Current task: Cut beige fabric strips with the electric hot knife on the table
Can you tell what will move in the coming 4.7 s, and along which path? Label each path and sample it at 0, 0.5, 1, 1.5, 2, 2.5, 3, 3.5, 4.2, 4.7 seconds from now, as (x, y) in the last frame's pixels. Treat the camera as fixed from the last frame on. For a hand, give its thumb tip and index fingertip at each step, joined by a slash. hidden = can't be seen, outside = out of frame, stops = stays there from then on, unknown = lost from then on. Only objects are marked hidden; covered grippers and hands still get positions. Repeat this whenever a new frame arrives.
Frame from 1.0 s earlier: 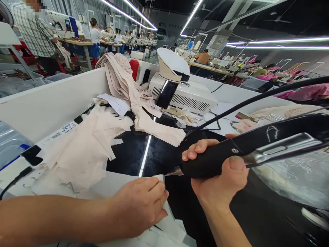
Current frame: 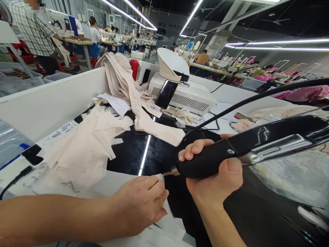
black electric hot knife: (249, 144) (249, 144) (249, 145) (250, 144) (248, 144) (246, 144) (242, 144) (239, 145) (325, 193) outside
thin beige fabric piece: (119, 184) (117, 184) (116, 184) (115, 185) (115, 185) (115, 185) (114, 185) (114, 185) (150, 190) (132, 174)
left hand: (168, 207)/(164, 193) (167, 208)/(166, 190) (166, 207)/(162, 185) (166, 206)/(162, 185) (165, 208)/(163, 186) (166, 206)/(162, 185) (165, 205)/(162, 183) (164, 205)/(162, 182) (154, 180)/(154, 172) (170, 212)/(174, 203)
right hand: (227, 152)/(222, 137) (224, 152)/(220, 138) (221, 152)/(220, 138) (228, 151)/(223, 136) (225, 151)/(220, 138) (219, 151)/(220, 136) (217, 152)/(213, 139) (208, 153)/(213, 138) (265, 192)/(269, 171) (311, 223)/(303, 203)

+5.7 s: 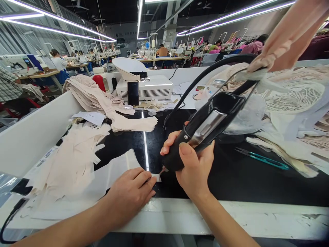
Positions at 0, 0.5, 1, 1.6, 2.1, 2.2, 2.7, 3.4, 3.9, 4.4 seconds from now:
black electric hot knife: (202, 129) (208, 134) (207, 135) (193, 127) (180, 127) (180, 127) (194, 129) (195, 133) (198, 132) (188, 114)
thin beige fabric piece: (117, 168) (116, 169) (115, 167) (115, 168) (114, 169) (114, 169) (114, 169) (114, 169) (115, 164) (133, 172)
left hand: (155, 190)/(157, 179) (155, 190)/(157, 180) (145, 190)/(149, 182) (144, 190)/(148, 184) (144, 189)/(148, 181) (144, 190)/(148, 182) (143, 190)/(148, 184) (142, 190)/(148, 183) (134, 183)/(142, 177) (127, 175)/(129, 182)
right hand: (176, 139)/(183, 136) (182, 147)/(187, 138) (179, 148)/(187, 137) (169, 137)/(181, 126) (158, 139)/(171, 128) (158, 137)/(170, 128) (168, 139)/(181, 126) (169, 146)/(180, 130) (172, 143)/(184, 130) (160, 125)/(176, 122)

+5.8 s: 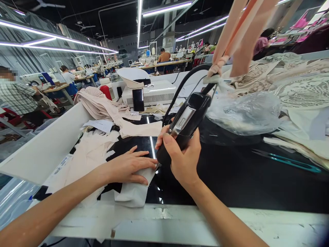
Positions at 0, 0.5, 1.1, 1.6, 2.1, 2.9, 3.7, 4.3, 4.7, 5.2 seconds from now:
black electric hot knife: (184, 126) (183, 128) (179, 134) (194, 128) (199, 129) (213, 142) (175, 117) (180, 119) (180, 121) (191, 124)
thin beige fabric piece: (135, 189) (134, 189) (133, 190) (139, 190) (138, 181) (141, 184) (142, 188) stops
left hand: (146, 185)/(155, 171) (147, 185)/(156, 171) (147, 186)/(158, 169) (141, 182)/(142, 181) (129, 174)/(143, 176) (136, 170)/(145, 168) (138, 171)/(146, 169) (136, 170)/(145, 170) (136, 172)/(144, 172) (142, 175)/(143, 179)
right hand: (161, 133)/(172, 130) (160, 136)/(170, 131) (154, 144)/(164, 133) (166, 137)/(177, 130) (165, 138)/(178, 129) (172, 146)/(185, 133) (141, 126)/(156, 116) (145, 127)/(158, 117) (145, 130)/(159, 120) (155, 131)/(170, 121)

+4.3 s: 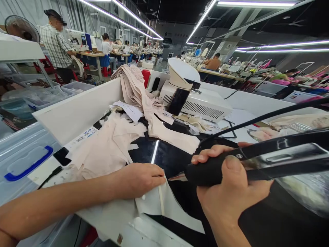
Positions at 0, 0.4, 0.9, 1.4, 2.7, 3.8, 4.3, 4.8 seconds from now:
black electric hot knife: (260, 158) (264, 164) (313, 191) (310, 195) hidden outside outside hidden
thin beige fabric piece: (156, 201) (155, 200) (158, 206) (157, 208) (145, 185) (143, 183) (170, 212) (172, 186)
left hand: (155, 179)/(164, 183) (153, 180)/(162, 185) (165, 190)/(161, 193) (158, 193)/(165, 195) (171, 213)/(175, 217) (166, 211)/(176, 215) (173, 200)/(171, 199) (188, 148)/(186, 149)
right hand: (216, 150)/(238, 144) (216, 155)/(240, 150) (245, 169)/(268, 163) (233, 170)/(250, 166) (303, 226)/(328, 215) (251, 190)/(273, 185) (268, 194)/(303, 184) unknown

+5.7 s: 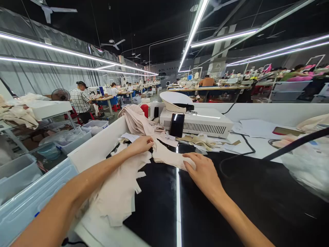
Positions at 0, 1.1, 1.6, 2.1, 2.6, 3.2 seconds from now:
thin beige fabric piece: (167, 155) (172, 160) stops
thin beige fabric piece: hidden hidden (133, 169) (133, 169) (160, 205) (163, 214)
left hand: (153, 144)/(153, 144) (122, 145)/(121, 145) (132, 157)/(129, 159) (132, 158)/(129, 160) (160, 193)/(152, 185) (174, 195)/(165, 197)
right hand: (186, 161)/(181, 157) (165, 192)/(161, 195) (164, 197)/(159, 200) (166, 199)/(161, 200) (166, 190)/(159, 187) (165, 221)/(162, 212)

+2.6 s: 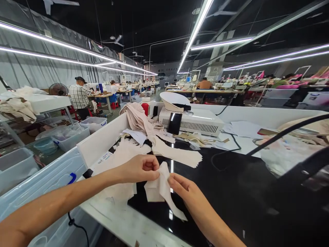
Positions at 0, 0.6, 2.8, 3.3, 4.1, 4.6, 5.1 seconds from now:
black electric hot knife: (306, 172) (306, 172) (306, 172) (319, 186) (249, 197) (248, 197) (246, 196)
thin beige fabric piece: (160, 187) (163, 193) (170, 193) (168, 194) (165, 193) (164, 191) (163, 191)
left hand: (161, 177)/(154, 171) (172, 177)/(164, 181) (185, 237)/(183, 230) (194, 234)/(190, 238) (193, 231)/(195, 239) (191, 227)/(193, 230) (184, 223)/(193, 238)
right hand: (166, 174)/(159, 174) (165, 197)/(161, 194) unknown

